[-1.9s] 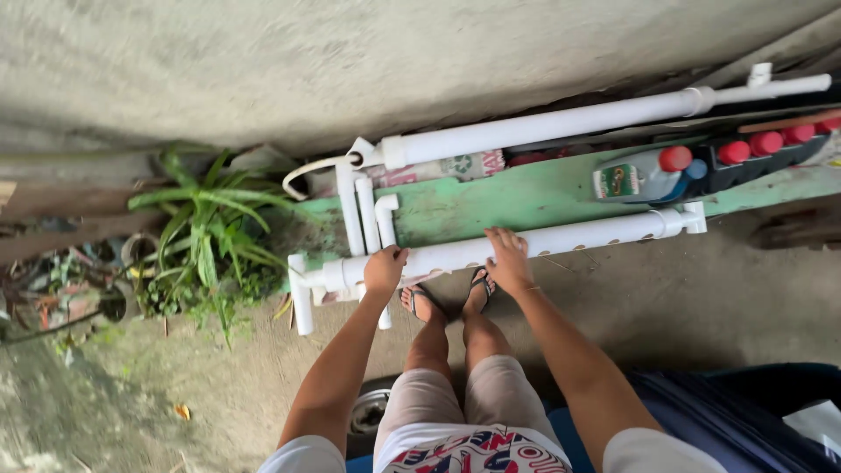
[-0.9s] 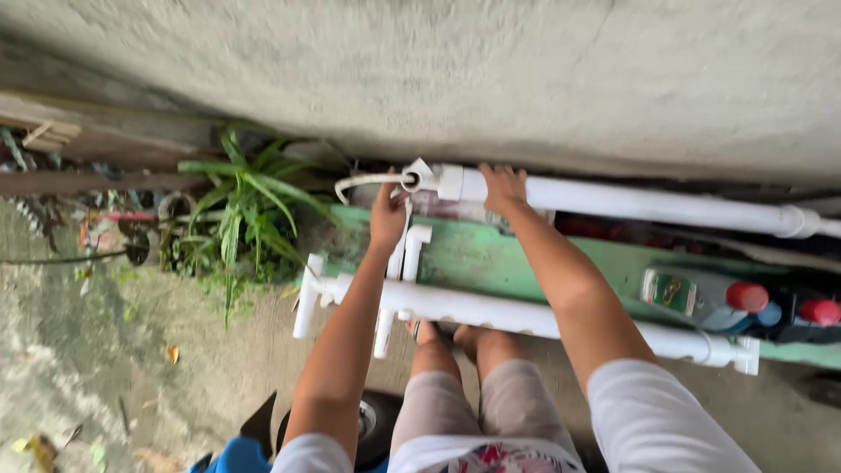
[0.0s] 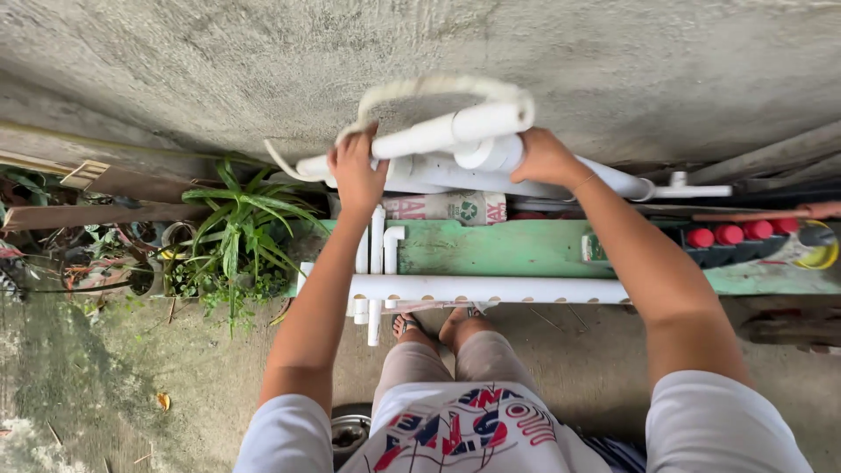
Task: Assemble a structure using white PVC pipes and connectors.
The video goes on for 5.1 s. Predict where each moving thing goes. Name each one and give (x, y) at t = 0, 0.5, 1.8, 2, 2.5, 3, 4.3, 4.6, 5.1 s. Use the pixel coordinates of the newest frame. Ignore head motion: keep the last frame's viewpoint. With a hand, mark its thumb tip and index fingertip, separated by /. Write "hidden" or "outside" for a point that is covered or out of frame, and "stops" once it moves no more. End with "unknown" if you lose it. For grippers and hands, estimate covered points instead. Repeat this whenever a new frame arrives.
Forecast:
white PVC frame with three perforated pipes: (486, 160) (513, 164) (646, 181) (655, 182) (647, 198) (637, 188) (818, 189) (838, 203) (795, 198)
left hand: (385, 163)/(371, 126) (511, 97)/(502, 49) (644, 149)/(674, 129) (685, 170)/(719, 147) (685, 171)/(693, 163) (686, 175)/(686, 161) (702, 171)/(702, 165) (723, 201)/(721, 194) (714, 198)/(717, 185)
right hand: (513, 178)/(506, 142) (633, 162)/(636, 117) (744, 196)/(762, 186) (750, 204)/(792, 160) (727, 200)/(749, 170) (767, 190)/(778, 183) (785, 190)/(775, 176) (787, 214)/(781, 182) (829, 213)/outside

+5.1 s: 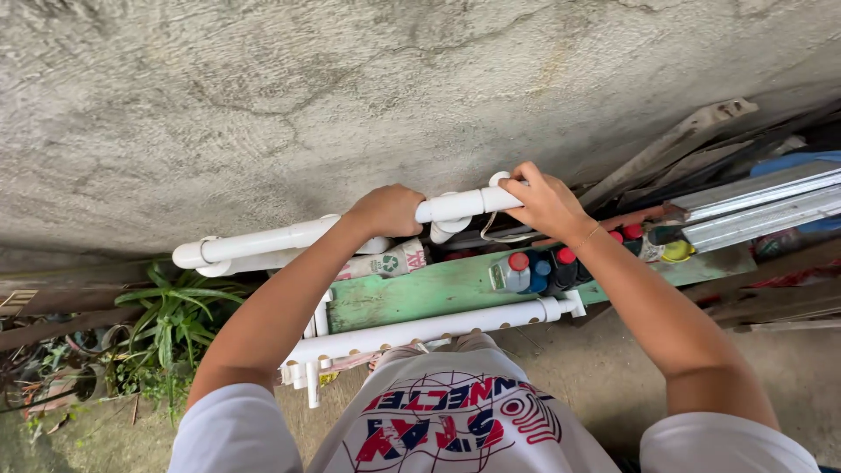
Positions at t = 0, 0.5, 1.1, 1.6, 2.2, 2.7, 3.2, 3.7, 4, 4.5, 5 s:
white PVC frame with three perforated pipes: (368, 240) (352, 240) (371, 239) (390, 236) (368, 240) (366, 227) (360, 229) (357, 239) (354, 233) (350, 242) (351, 242)
left hand: (413, 231)/(420, 218) (417, 220)/(420, 213) (429, 218)/(431, 211) (414, 244)/(399, 191) (355, 235)/(351, 225) (354, 219)/(352, 213) (354, 218)/(350, 211) (357, 223)/(357, 209) (355, 210)/(357, 197) (307, 223)/(305, 222) (305, 228)/(309, 222)
right hand: (505, 209)/(503, 186) (492, 219)/(488, 191) (515, 218)/(499, 210) (440, 227)/(424, 196) (408, 212)/(403, 209) (409, 219)/(400, 209) (401, 220)/(400, 215) (403, 217)/(399, 214) (403, 205)/(396, 193) (399, 215)/(393, 209) (394, 209)/(390, 204)

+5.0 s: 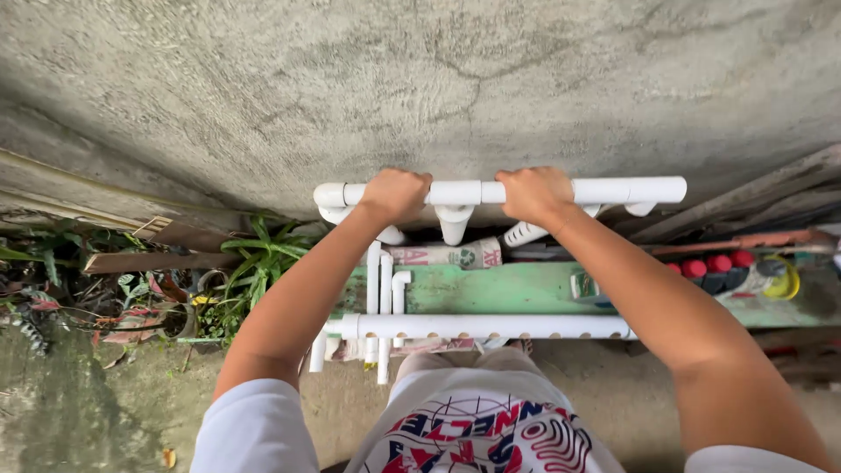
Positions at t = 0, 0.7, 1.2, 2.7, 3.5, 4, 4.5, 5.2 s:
white PVC frame with three perforated pipes: (456, 219) (495, 230) (476, 217) (499, 187) (494, 184) (484, 185) (487, 191) (524, 204)
left hand: (416, 195)/(419, 191) (458, 243)/(477, 202) (524, 241)/(525, 220) (537, 237)/(540, 238) (579, 157)/(580, 153) (559, 168)/(563, 164) (555, 177)/(559, 166) (544, 192)/(529, 168)
right hand: (509, 196)/(504, 191) (544, 255)/(542, 234) (567, 257)/(550, 225) (614, 242)/(609, 226) (622, 189)/(627, 161) (600, 189)/(611, 168) (596, 190)/(609, 169) (574, 175)/(573, 169)

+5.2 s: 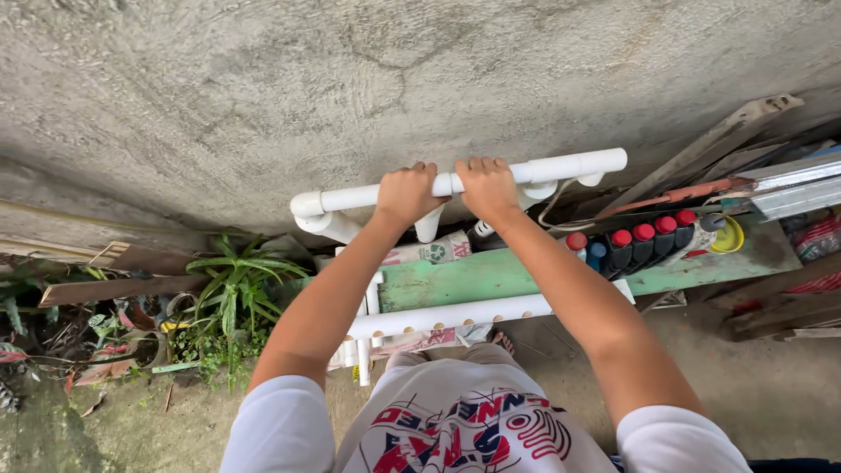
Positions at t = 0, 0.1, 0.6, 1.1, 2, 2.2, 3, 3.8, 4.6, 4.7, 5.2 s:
white PVC frame with three perforated pipes: (431, 213) (432, 213) (432, 215) (433, 218) (424, 209) (432, 208) (438, 214) (387, 213) (414, 225) (410, 226) (399, 247)
left hand: (446, 199)/(428, 179) (445, 194)/(430, 181) (443, 193)/(431, 182) (439, 206)/(429, 191) (428, 176)/(429, 165) (432, 180)/(433, 174) (443, 191)/(446, 182) (385, 187)/(372, 175) (376, 218)/(356, 187) (333, 233)/(306, 201) (317, 280)/(263, 252)
right hand: (469, 178)/(466, 173) (471, 176)/(468, 173) (470, 186)/(465, 176) (471, 203)/(466, 195) (457, 179)/(454, 167) (459, 166)/(458, 161) (474, 184)/(465, 179) (447, 179)/(443, 166) (400, 223)/(419, 196) (403, 218)/(420, 192) (466, 192)/(455, 184)

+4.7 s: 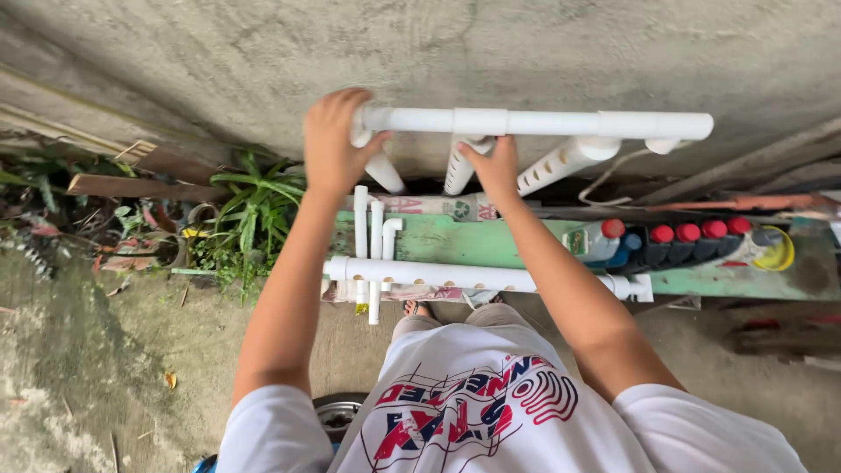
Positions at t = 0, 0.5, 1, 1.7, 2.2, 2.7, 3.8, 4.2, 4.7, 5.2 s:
white PVC frame with three perforated pipes: (467, 155) (448, 175) (461, 173) (490, 183) (465, 150) (433, 119) (116, 356) outside outside outside
left hand: (388, 139)/(370, 95) (357, 187)/(311, 143) (358, 166)/(315, 140) (318, 125)/(274, 108) (355, 214)/(280, 201) (344, 217)/(295, 204) outside outside outside outside
right hand: (459, 146)/(484, 123) (539, 131)/(527, 121) (559, 119)/(530, 119) (723, 48)/(684, 70) unknown

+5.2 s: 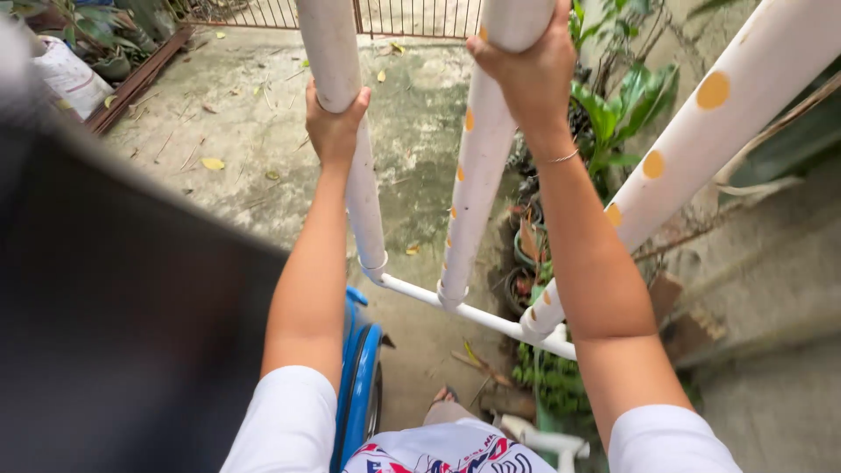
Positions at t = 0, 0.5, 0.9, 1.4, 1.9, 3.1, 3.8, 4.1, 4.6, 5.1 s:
white PVC frame with three perforated pipes: (486, 145) (436, 84) (409, 81) (395, 75) (410, 43) (439, 96) (437, 102) (440, 106) (443, 108) (449, 135)
left hand: (364, 88)/(323, 65) (336, 43)/(297, 16) (338, 31)/outside (414, 36)/outside (422, 25)/(441, 1) (429, 115)/(450, 83) (435, 108)/(433, 116) (434, 93)/(443, 97) (439, 88)/(460, 93) (454, 109)/(481, 96)
right hand: (472, 35)/outside (428, 22)/(464, 1) (423, 56)/(439, 50) (460, 119)/(461, 122) (534, 105)/(566, 90) (490, 37)/(499, 25) (470, 79)/(477, 72) (467, 84)/(482, 78) (460, 100)/(478, 99) (465, 103)/(483, 104)

